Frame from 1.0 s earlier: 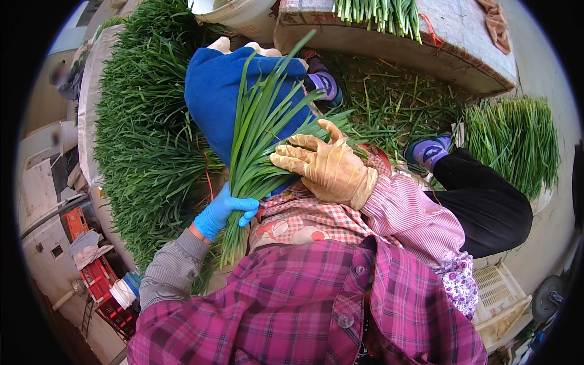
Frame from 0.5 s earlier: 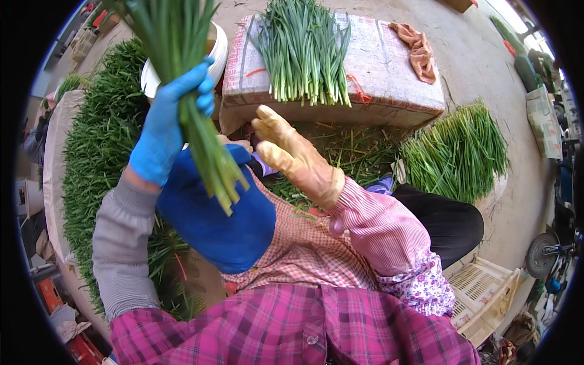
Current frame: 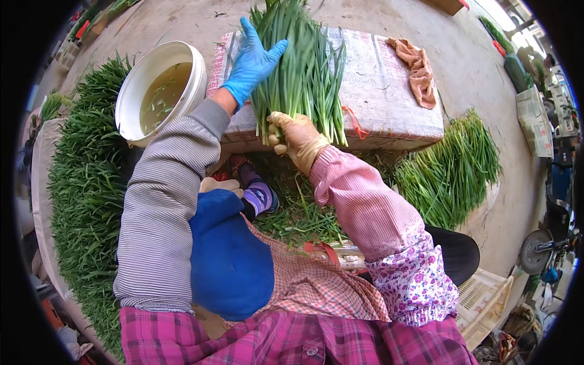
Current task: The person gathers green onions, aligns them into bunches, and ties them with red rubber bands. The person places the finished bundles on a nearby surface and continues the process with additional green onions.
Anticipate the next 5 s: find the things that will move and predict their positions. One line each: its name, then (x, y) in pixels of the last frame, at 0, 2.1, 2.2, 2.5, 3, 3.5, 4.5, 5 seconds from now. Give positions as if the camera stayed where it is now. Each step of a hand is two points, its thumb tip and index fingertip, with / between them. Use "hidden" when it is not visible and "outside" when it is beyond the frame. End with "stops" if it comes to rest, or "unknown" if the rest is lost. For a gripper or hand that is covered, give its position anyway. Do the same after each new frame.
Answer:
bunch of green onions: hidden hidden hidden hidden (431, 189) (445, 194) (486, 209) (411, 180)
left hand: (281, 39)/(266, 21) (300, 89)/(314, 75) (302, 89)/(316, 76) (296, 90)/(308, 76) (297, 90)/(305, 74) (296, 87)/(307, 73) (293, 89)/(304, 74) (395, 203)/(397, 153)
right hand: (270, 113)/(268, 121) (410, 140)/(404, 140) (427, 144)/(422, 142) (419, 178)/(423, 168) (406, 176)/(409, 170) (428, 175)/(426, 167) (501, 187)/(504, 173) (449, 143)/(443, 127)

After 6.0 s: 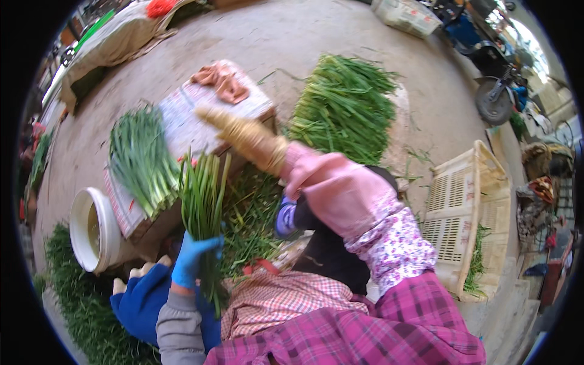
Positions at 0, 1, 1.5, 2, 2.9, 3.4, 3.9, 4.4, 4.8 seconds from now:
bunch of green onions: (204, 224) (199, 210) (201, 219) (183, 220) (197, 222) (204, 223) (197, 222) (198, 216) (213, 220)
left hand: (220, 241)/(219, 223) (210, 218)/(213, 210) (212, 229)/(213, 220) (195, 227)/(200, 221) (196, 224)/(208, 219) (216, 232)/(213, 223) (207, 221)/(208, 222) (205, 217)/(208, 217) (219, 226)/(219, 212)
right hand: (208, 114)/(198, 107) (237, 154)/(223, 142) (232, 138)/(222, 142) (254, 146)/(252, 145) (240, 170)/(240, 174) (232, 176)/(216, 168) (235, 174)/(231, 162) (273, 188)/(251, 157) (214, 219)/(207, 209)

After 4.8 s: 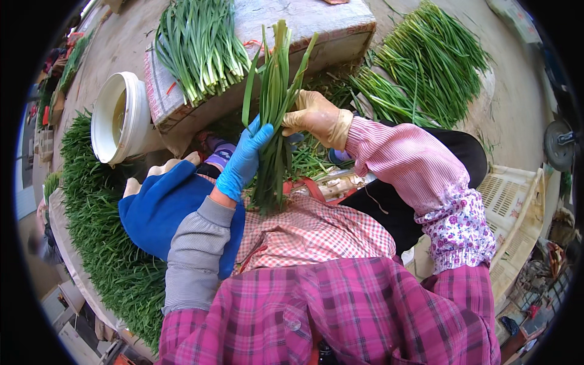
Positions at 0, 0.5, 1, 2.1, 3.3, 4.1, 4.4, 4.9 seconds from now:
bunch of green onions: (272, 119) (257, 121) (261, 116) (270, 116) (342, 67) (257, 71) (260, 74) (256, 87)
left hand: (278, 127)/(280, 112) (262, 123)/(271, 111) (271, 127)/(268, 118) (277, 132)/(270, 114) (346, 153)/(358, 128) (270, 97)/(286, 92) (274, 106)/(289, 101) (276, 132)/(281, 119)
right hand: (275, 118)/(268, 105) (304, 68)/(301, 74) (293, 69)/(293, 68) (304, 68)/(295, 55) (405, 4)/outside (298, 87)/(287, 83) (306, 65)/(300, 67) (335, 53)/(327, 49)

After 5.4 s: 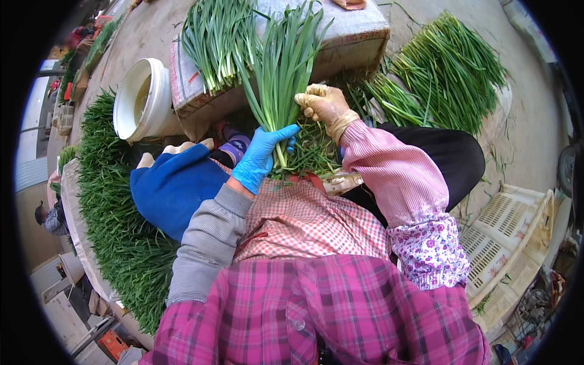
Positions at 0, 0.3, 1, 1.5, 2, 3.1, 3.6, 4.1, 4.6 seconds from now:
bunch of green onions: (278, 87) (276, 86) (218, 148) (150, 137) (182, 33) hidden hidden hidden hidden
red tie string: (281, 44) (281, 44) (281, 44) (281, 44) (281, 44) (281, 44) (281, 44) (304, 45) (286, 32)
left hand: (293, 126)/(294, 121) (288, 123)/(293, 126) (231, 213)/(236, 192) (178, 151)/(178, 134) (195, 33)/(199, 28) (245, 43)/(256, 30) (245, 41)/(257, 30) (199, 38)/(205, 23) (201, 86)/(197, 81)
right hand: (294, 97)/(300, 100) (294, 94)/(298, 100) (193, 179)/(192, 169) (187, 201)/(190, 193) (187, 65)/(188, 77) (225, 125)/(231, 130) (295, 26)/(293, 28) (315, 45)/(316, 43) (309, 21)/(309, 23)

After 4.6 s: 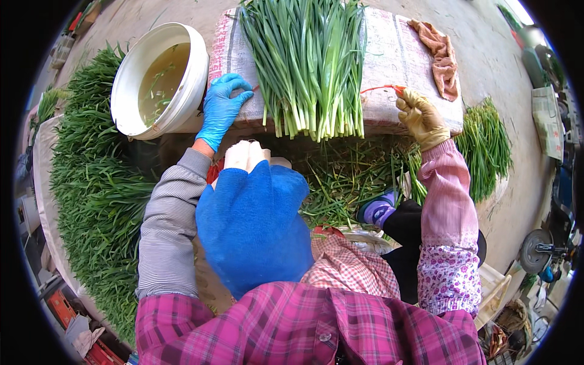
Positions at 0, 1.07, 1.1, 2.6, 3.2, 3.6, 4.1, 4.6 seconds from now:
bunch of green onions: (415, 178) (415, 178) (415, 178) (413, 194) (429, 192) (421, 192) (454, 175) (437, 197)
left hand: (250, 95)/(246, 87) (240, 106)/(243, 102) (240, 117)/(246, 111) (405, 165)/(405, 167) (436, 167)/(433, 161) (424, 167)/(423, 159) (462, 151)/(462, 143) (493, 199)/(489, 157)
right hand: (408, 91)/(403, 89) (422, 86)/(414, 76) (432, 83)/(424, 74) (412, 182)/(416, 173) (421, 186)/(438, 170) (432, 171)/(433, 164) (418, 173)/(418, 168) (413, 209)/(417, 150)

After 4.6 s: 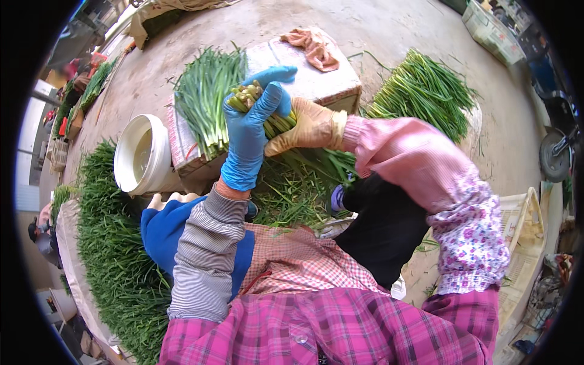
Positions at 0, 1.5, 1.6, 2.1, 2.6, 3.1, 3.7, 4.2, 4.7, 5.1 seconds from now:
bunch of green onions: (292, 128) (251, 171) (247, 170) (251, 178) (251, 178) (247, 178) (245, 175) (250, 176) (239, 172) (273, 151)
left hand: (281, 87)/(282, 72) (251, 189)/(253, 188) (251, 191)/(251, 191) (253, 195)/(251, 193) (252, 196)/(251, 193) (250, 199)/(248, 197) (245, 192)/(246, 193) (250, 195)/(248, 196) (244, 189)/(242, 192) (282, 189)/(250, 153)
right hand: (271, 145)/(255, 110) (317, 86)/(314, 90) (342, 76)/(338, 76) (310, 105)/(304, 106) (313, 98)/(310, 103) (336, 93)/(326, 87) (315, 111)/(313, 107) (300, 150)/(295, 142) (326, 118)/(323, 117) (269, 162)/(267, 148)

